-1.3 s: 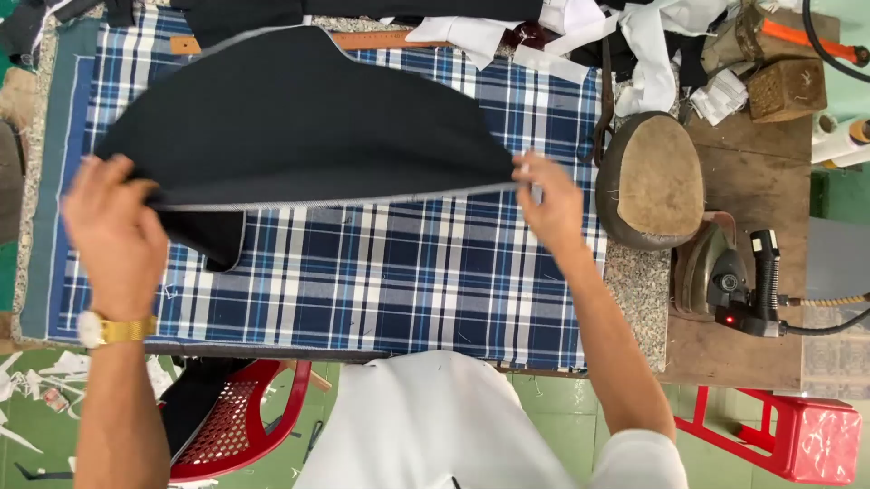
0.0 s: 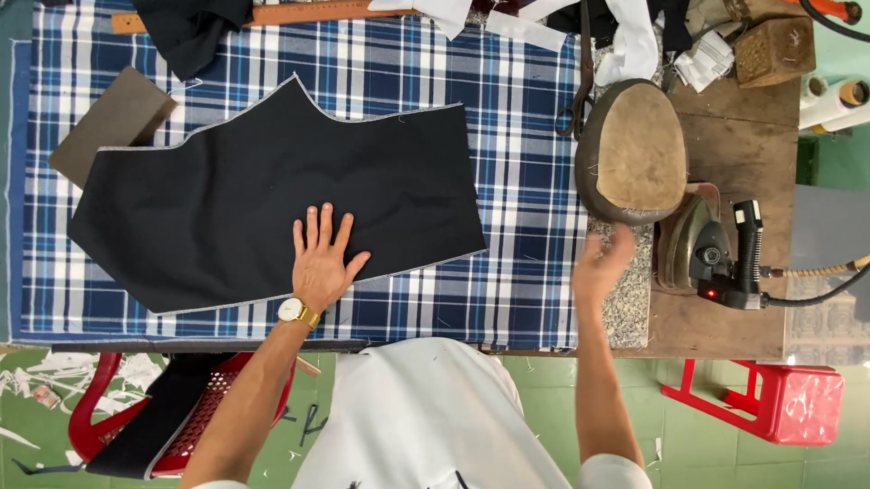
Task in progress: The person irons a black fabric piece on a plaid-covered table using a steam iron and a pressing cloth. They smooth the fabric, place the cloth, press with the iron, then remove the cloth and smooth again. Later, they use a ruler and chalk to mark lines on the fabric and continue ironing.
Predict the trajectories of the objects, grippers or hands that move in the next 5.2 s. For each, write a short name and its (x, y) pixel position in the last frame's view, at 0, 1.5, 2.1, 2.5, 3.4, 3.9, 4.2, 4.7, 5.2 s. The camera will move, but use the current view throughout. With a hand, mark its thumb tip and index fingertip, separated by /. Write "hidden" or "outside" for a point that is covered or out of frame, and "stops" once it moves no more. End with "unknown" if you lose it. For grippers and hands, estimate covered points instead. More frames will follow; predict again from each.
black fabric piece with white edging: (279, 197) (301, 194) (286, 203) (283, 203) (291, 209) (292, 205) (293, 206) stops
tan oval pressing ham: (631, 151) (513, 230) (491, 231) (507, 233) stops
left hand: (370, 253)/(350, 213) (457, 210)/(452, 205) (418, 256)/(404, 224) (466, 264)/(464, 227) (437, 261)/(412, 204) (464, 210)/(469, 170) (464, 210)/(464, 163) (448, 259)/(435, 200) (494, 306)/(485, 257)
right hand: (596, 234)/(621, 220) (577, 208)/(564, 208) (469, 166)/(480, 149) (459, 241)/(470, 207) (436, 254)/(447, 208) (423, 287)/(416, 254) (443, 279)/(439, 253) (450, 258)/(462, 206) (444, 197)/(440, 159)

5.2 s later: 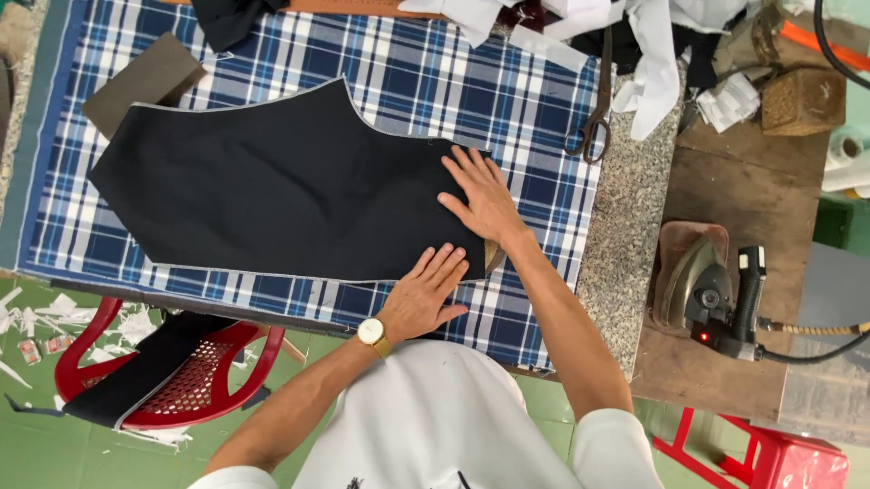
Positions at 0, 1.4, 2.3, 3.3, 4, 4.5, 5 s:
black fabric piece with white edging: (296, 190) (277, 194) stops
white pressing cloth: (652, 68) (652, 68) (666, 43) (566, 264) (556, 250) (453, 150) (456, 161)
left hand: (471, 312)/(469, 262) (421, 299)/(411, 261) (392, 276)/(384, 251) (505, 237)/(518, 173) (430, 196)/(449, 187) (306, 153)/(318, 144) (316, 130)/(327, 129)
right hand: (439, 197)/(442, 160) (641, 213)/(650, 196) (657, 121)/(668, 118) (639, 163)/(623, 159) (760, 170)/(748, 166) (618, 132)/(606, 120) (614, 154)/(605, 143)

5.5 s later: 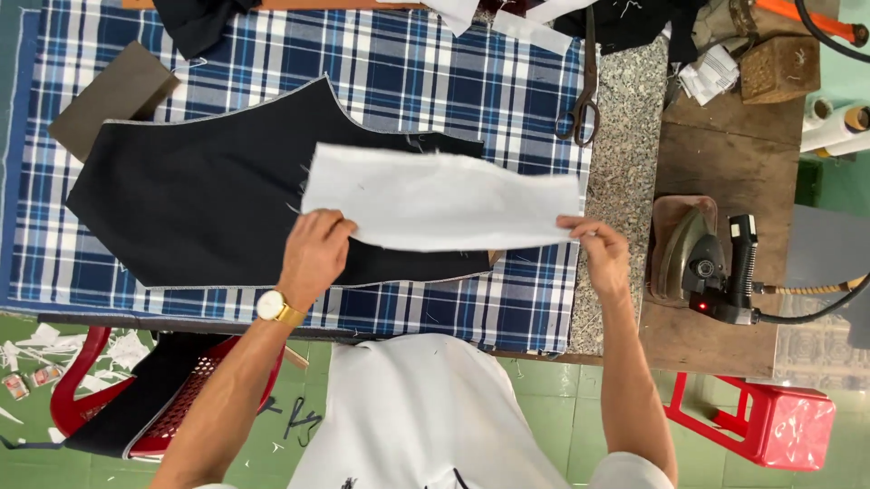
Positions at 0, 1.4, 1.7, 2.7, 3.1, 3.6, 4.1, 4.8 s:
white pressing cloth: (438, 200) (428, 215) stops
left hand: (343, 232)/(352, 228) (454, 283)/(458, 246) (457, 285)/(459, 247) (429, 293)/(419, 259) (431, 294)/(420, 262) (425, 288)/(422, 264) stops
right hand: (582, 235)/(571, 239) (438, 145)/(435, 160) (451, 154)/(444, 134) (726, 256)/(766, 239) (720, 241)/(726, 250) stops

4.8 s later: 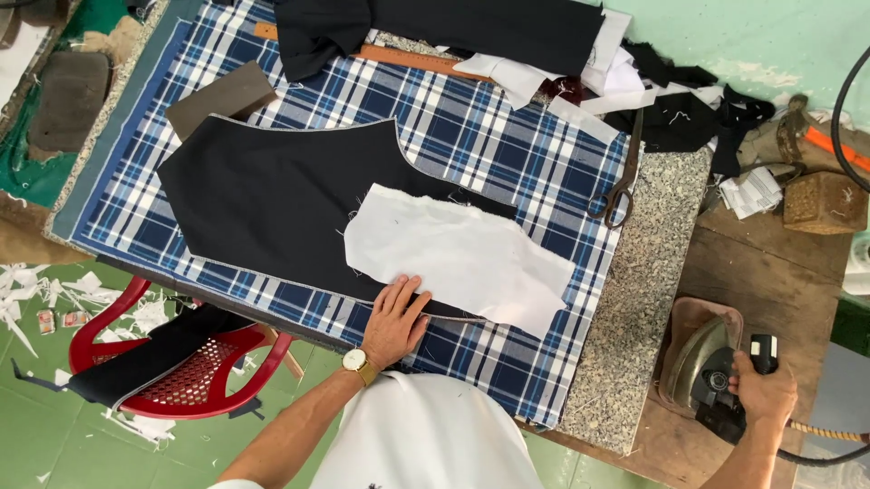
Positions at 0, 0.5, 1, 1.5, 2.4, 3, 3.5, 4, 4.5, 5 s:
steam iron: (716, 376) (716, 376) (716, 375) (715, 373) (712, 377) (686, 408) (521, 320) (495, 294) (479, 274) (452, 240)
left hand: (427, 315)/(429, 294) (426, 316)/(430, 294) (429, 314)/(431, 293) (430, 314)/(431, 294) (429, 322)/(429, 294) (397, 325)/(395, 298) (385, 235)/(391, 201) (468, 158)/(480, 180) (505, 167)/(492, 200) (504, 164)/(489, 197)
right hand: (739, 354)/(743, 364) (739, 353)/(748, 363) (740, 353)/(744, 364) (739, 351)/(745, 360) (740, 344)/(743, 370) (703, 373)/(726, 372) (524, 330)/(541, 306) (483, 324)/(498, 302) (455, 308)/(470, 286) (414, 273)/(430, 251)

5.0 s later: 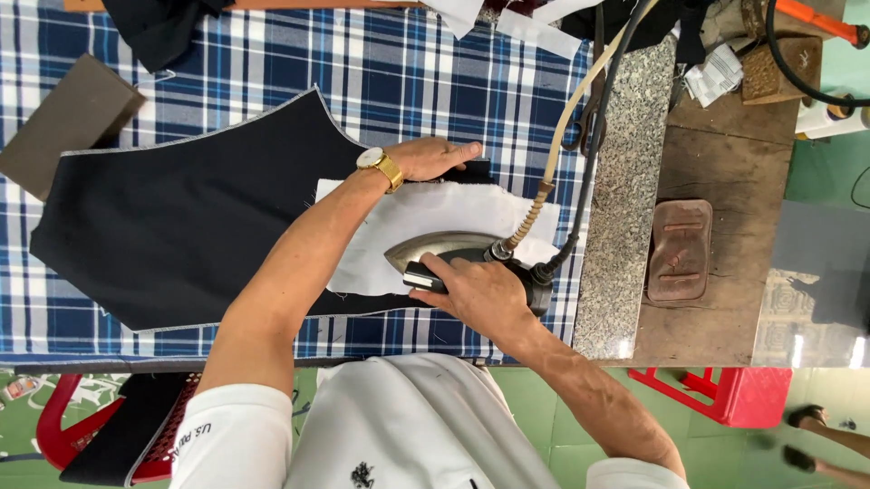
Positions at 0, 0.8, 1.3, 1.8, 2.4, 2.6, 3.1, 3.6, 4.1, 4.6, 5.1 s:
steam iron: (459, 264) (447, 208) (502, 200) (534, 263) (452, 241) (456, 226) (511, 204) (550, 242) (451, 253) (464, 213) (514, 207)
dark brown rectangular pressing block: (69, 125) (69, 125) (69, 125) (69, 125) (69, 125) (69, 125) (69, 125) (69, 125) (70, 114) (9, 99) (429, 297)
left hand: (484, 139)/(464, 166) (292, 115)/(310, 105) (419, 308)/(417, 282) (417, 313)/(413, 283) (405, 314)/(405, 285) (397, 316)/(394, 294) (275, 300)/(262, 294) (120, 163)/(50, 131) (109, 146)/(42, 79) (68, 145)/outside (432, 323)/(470, 297)
right hand: (419, 298)/(426, 264) (397, 215)/(412, 174) (470, 185)/(487, 156) (522, 270)/(534, 237) (405, 266)/(419, 233) (416, 237)/(427, 202) (484, 184)/(505, 162) (533, 233)/(560, 207) (400, 276)/(415, 238) (412, 218)/(439, 182) (491, 190)/(518, 165)

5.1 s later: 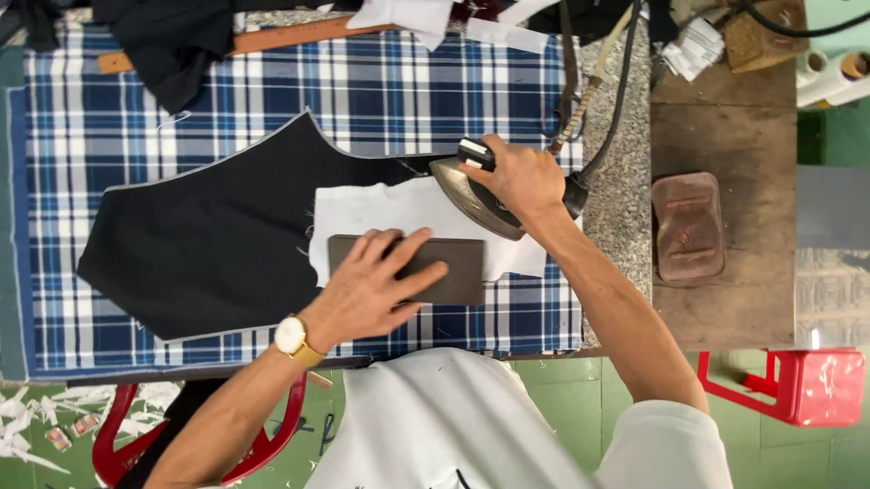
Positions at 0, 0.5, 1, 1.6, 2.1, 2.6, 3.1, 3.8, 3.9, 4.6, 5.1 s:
white pressing cloth: (419, 217) (419, 217) (419, 217) (419, 217) (419, 217) (419, 217) (419, 217) (428, 235) (430, 236) (483, 59) (503, 17)
steam iron: (495, 190) (656, 237) (706, 228) stops
dark brown rectangular pressing block: (406, 270) (451, 230) (451, 232) (445, 236) (440, 237) (203, 132) (145, 131) stops
left hand: (420, 301)/(448, 268) (459, 257)/(481, 228) (461, 259)/(481, 227) (459, 259)/(479, 228) (455, 260)/(476, 229) (237, 158)/(240, 116) (312, 227)/(290, 228) (326, 239)/(326, 233) (329, 236)/(329, 227) (348, 223)/(342, 204) (281, 263)/(250, 243)
right hand: (467, 173)/(490, 148) (652, 201)/(679, 200) (726, 189)/(745, 218) (703, 228)/(734, 219) (587, 263)/(598, 252) (581, 310)/(586, 298) (532, 261)/(539, 246) (522, 249)/(526, 246) (545, 248)/(547, 245) (498, 32)/(516, 4) (461, 232)/(480, 198)

